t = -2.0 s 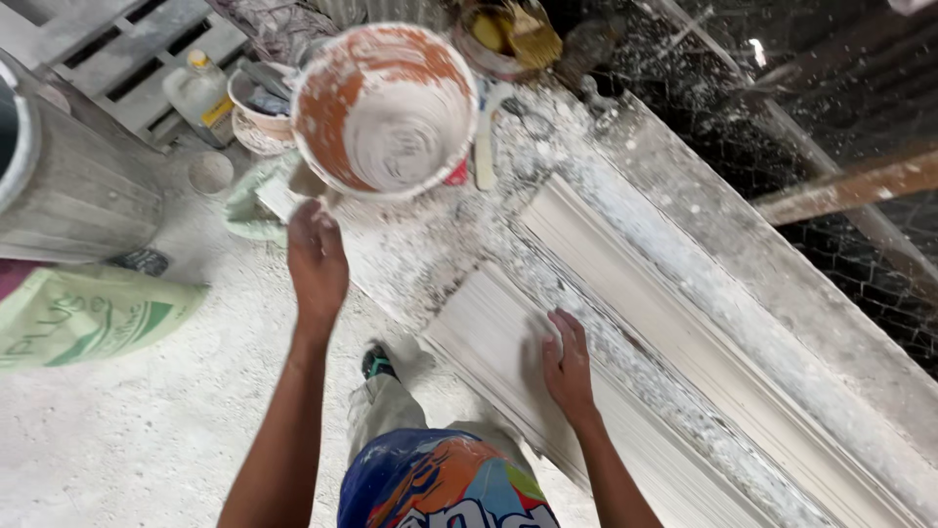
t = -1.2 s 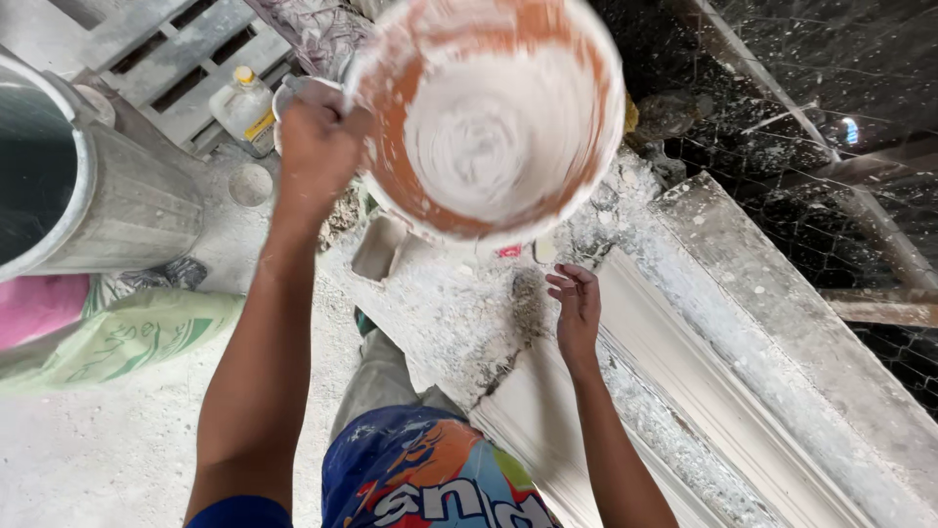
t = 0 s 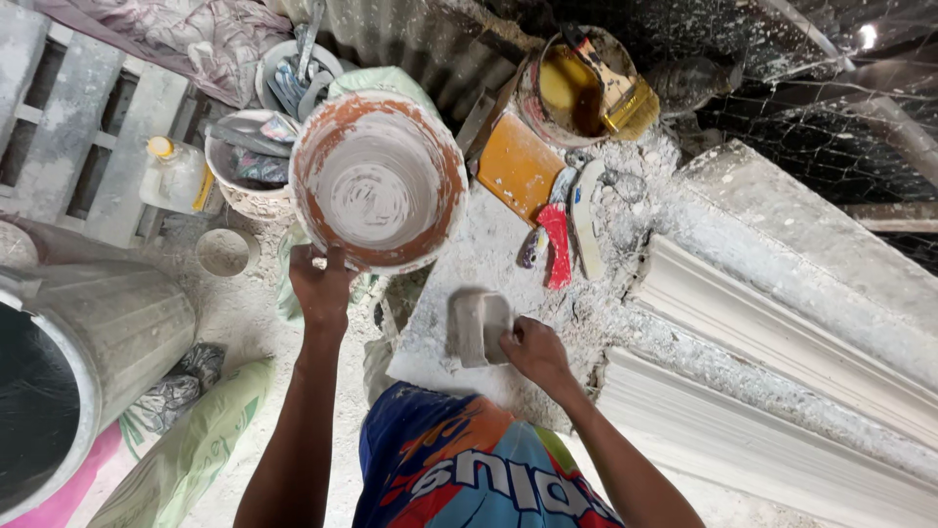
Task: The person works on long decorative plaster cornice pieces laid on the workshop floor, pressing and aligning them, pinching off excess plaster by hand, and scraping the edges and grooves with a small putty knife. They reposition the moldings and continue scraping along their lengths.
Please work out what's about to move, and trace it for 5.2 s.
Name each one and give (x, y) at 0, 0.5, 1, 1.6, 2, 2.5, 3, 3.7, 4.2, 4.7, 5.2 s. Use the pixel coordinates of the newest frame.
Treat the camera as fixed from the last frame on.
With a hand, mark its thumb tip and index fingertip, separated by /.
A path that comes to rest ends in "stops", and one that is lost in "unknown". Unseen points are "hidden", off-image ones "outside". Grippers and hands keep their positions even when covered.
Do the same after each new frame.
plaster-coated orange bucket: (378, 182) (393, 180) (337, 91) (416, 113) (432, 127) stops
small rectangular plastic tub: (481, 327) (389, 180) (355, 113) (415, 125) (430, 142) stops
small metal putty knife: (535, 241) (535, 241) (535, 241) (535, 241) (535, 241) (572, 233) (469, 263) (448, 311) (517, 324) (510, 341) (445, 427)
red plastic scraper: (555, 243) (555, 243) (555, 243) (555, 243) (555, 243) (615, 243) (575, 217) (592, 261) stops
left hand: (340, 243)/(329, 248) (340, 226)/(329, 236) (327, 112)/(323, 118) (427, 109)/(415, 121) (575, 229)/(566, 219) (594, 282)/(573, 256) (500, 333)/(473, 304) (485, 352)/(469, 325) (564, 392)/(531, 366) (520, 400)/(505, 374) (478, 469)/(468, 456)
right hand: (503, 333)/(515, 336) (397, 188)/(418, 195) (478, 167)/(475, 150) (575, 300)/(572, 284) (592, 254)/(611, 233) (633, 276)/(637, 269) (601, 250)/(604, 237) (479, 345)/(482, 366) (567, 390)/(571, 380) (543, 407)/(526, 385) (582, 483)/(573, 464)

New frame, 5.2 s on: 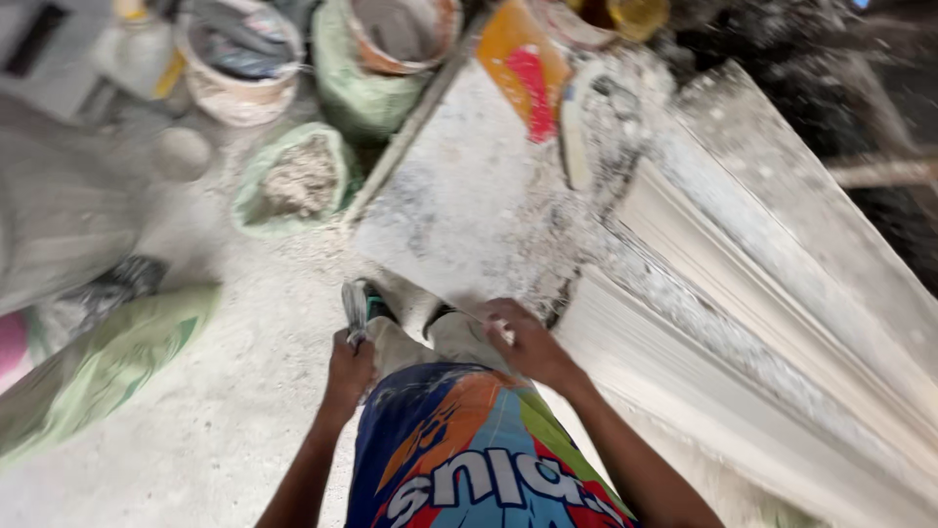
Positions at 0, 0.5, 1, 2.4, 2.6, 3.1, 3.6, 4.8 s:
small metal putty knife: (355, 312) (412, 356) (527, 303) (543, 325) (552, 311) (548, 323) (550, 319) (558, 306)
left hand: (375, 323)/(366, 313) (424, 363)/(437, 371) (575, 373)/(565, 367) (557, 387)/(557, 374) (560, 377)/(559, 365) (563, 386)/(565, 368) (565, 375)/(570, 361) (583, 370)/(581, 362)
right hand: (487, 328)/(480, 309) (615, 340)/(609, 328) (589, 358)/(571, 365) (591, 331)/(578, 329) (591, 330)/(581, 328) (602, 331)/(597, 336) (601, 329)/(600, 338) (615, 326)/(587, 324)

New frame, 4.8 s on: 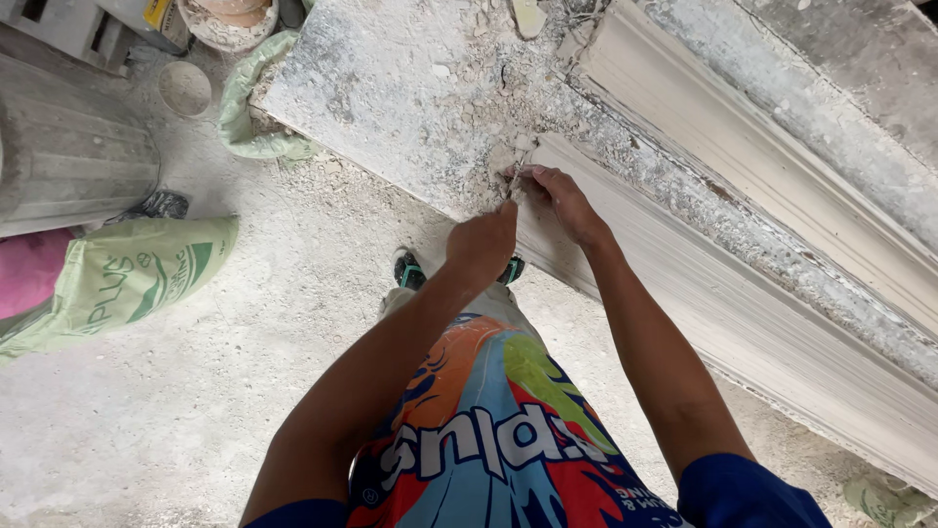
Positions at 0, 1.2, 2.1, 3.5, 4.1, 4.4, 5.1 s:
small metal putty knife: (513, 185) (504, 205) (509, 201) (507, 215) (519, 194) (518, 199) (523, 192)
left hand: (500, 224)/(500, 216) (487, 235)/(491, 215) (486, 236)/(488, 221) (490, 244)/(484, 229) (500, 226)/(502, 210) (495, 229)/(496, 213) (509, 219)/(506, 213)
right hand: (536, 167)/(510, 174) (526, 186)/(517, 184) (538, 198)/(525, 177) (535, 193)/(542, 205) (548, 189)/(555, 188) stops

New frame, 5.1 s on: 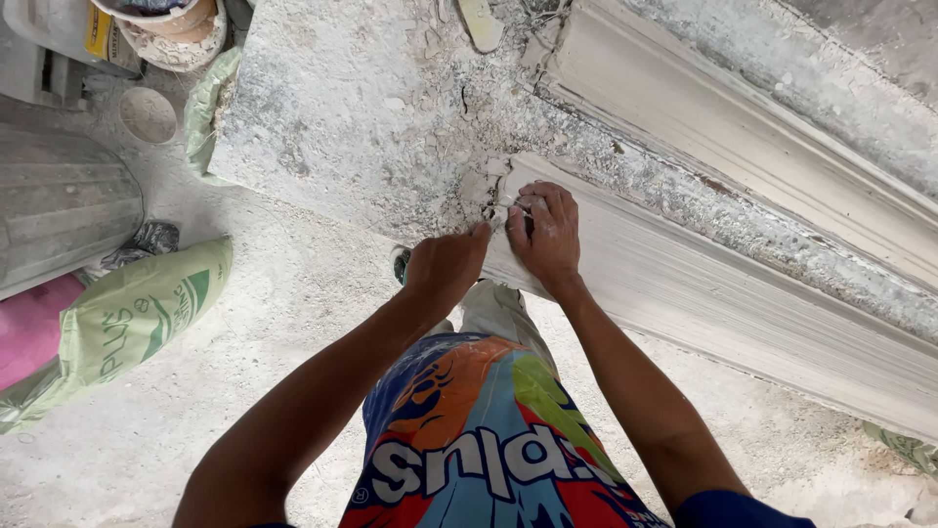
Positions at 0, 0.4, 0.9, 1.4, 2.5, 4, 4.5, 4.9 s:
small metal putty knife: (488, 219) (488, 223) (500, 219) (496, 226) (505, 214) (503, 222) (513, 217) (502, 226)
left hand: (475, 250)/(473, 242) (471, 250)/(468, 241) (488, 245)/(486, 239) (479, 255)/(477, 246) (494, 243)/(491, 238) (480, 248)/(480, 228) (498, 242)/(495, 230) (481, 246)/(481, 225)
right hand: (514, 210)/(521, 207) (510, 212)/(520, 210) (515, 208)/(524, 205) (518, 209)/(526, 207) (521, 213)/(526, 208) (529, 234)/(534, 239) stops

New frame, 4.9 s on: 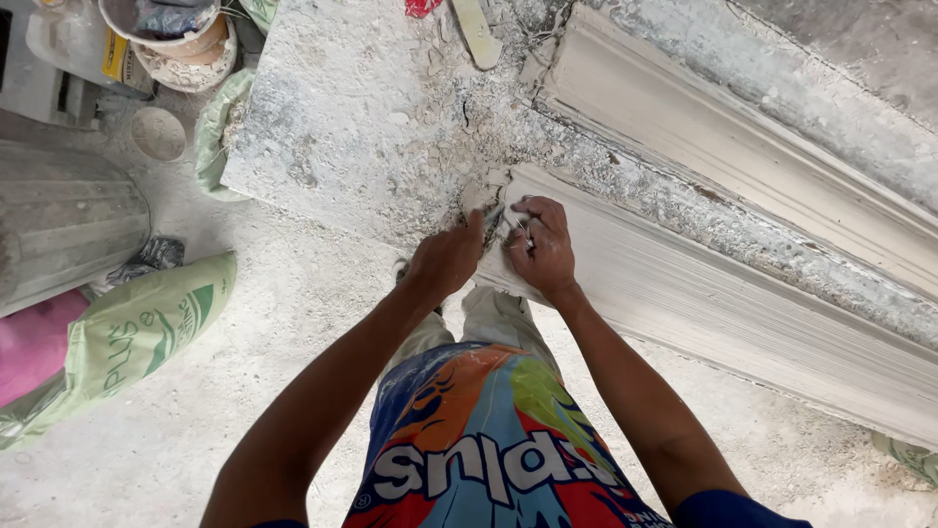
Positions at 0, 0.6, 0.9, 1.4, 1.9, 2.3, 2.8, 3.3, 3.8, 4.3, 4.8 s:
small metal putty knife: (491, 221) (513, 216) (514, 207) (524, 199) (514, 195) (526, 184) (540, 178) (585, 178) (614, 221) (635, 219) (640, 220)
left hand: (471, 240)/(471, 221) (495, 242)/(495, 221) (508, 225)/(499, 209) (514, 226)/(512, 208) (503, 211)/(496, 202) (519, 200)/(508, 195) (521, 214)/(521, 195) (574, 162)/(575, 147) (597, 246)/(603, 214) (594, 222)/(587, 206) (651, 246)/(624, 224)
right hand: (519, 229)/(523, 235) (522, 221)/(528, 220) (521, 220)/(526, 216) (541, 218)/(548, 205) (551, 211)/(554, 190) (561, 201)/(557, 181) (562, 200)/(558, 181) (694, 175)/(729, 121) (653, 244)/(634, 219) (648, 227)/(625, 204) (653, 268)/(651, 225)

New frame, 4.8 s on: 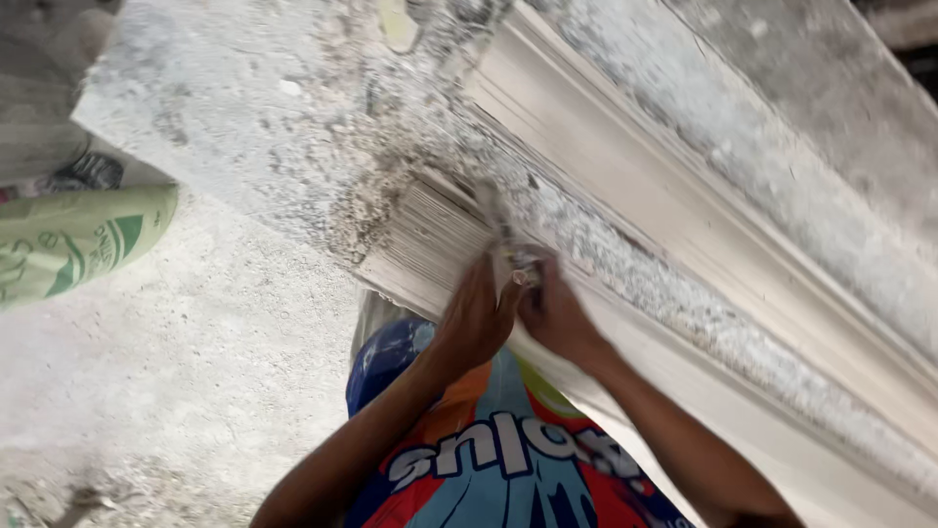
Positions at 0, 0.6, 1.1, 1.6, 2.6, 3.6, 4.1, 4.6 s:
small metal putty knife: (509, 242) (463, 223) (516, 248) (680, 364) (799, 421) (785, 431) (807, 448) (843, 476)
left hand: (511, 274)/(492, 243) (398, 184)/(450, 204) (491, 221)/(496, 220) (672, 341)/(665, 333) (804, 400)/(802, 386) (778, 408)/(789, 411) (784, 425)/(794, 424) (824, 455)/(823, 451)
right hand: (509, 297)/(522, 250) (634, 378)/(668, 387) (629, 377)/(662, 385) (627, 389)/(658, 393) (807, 496)/(834, 501) outside/(893, 527) outside/(887, 527) outside/(888, 527)

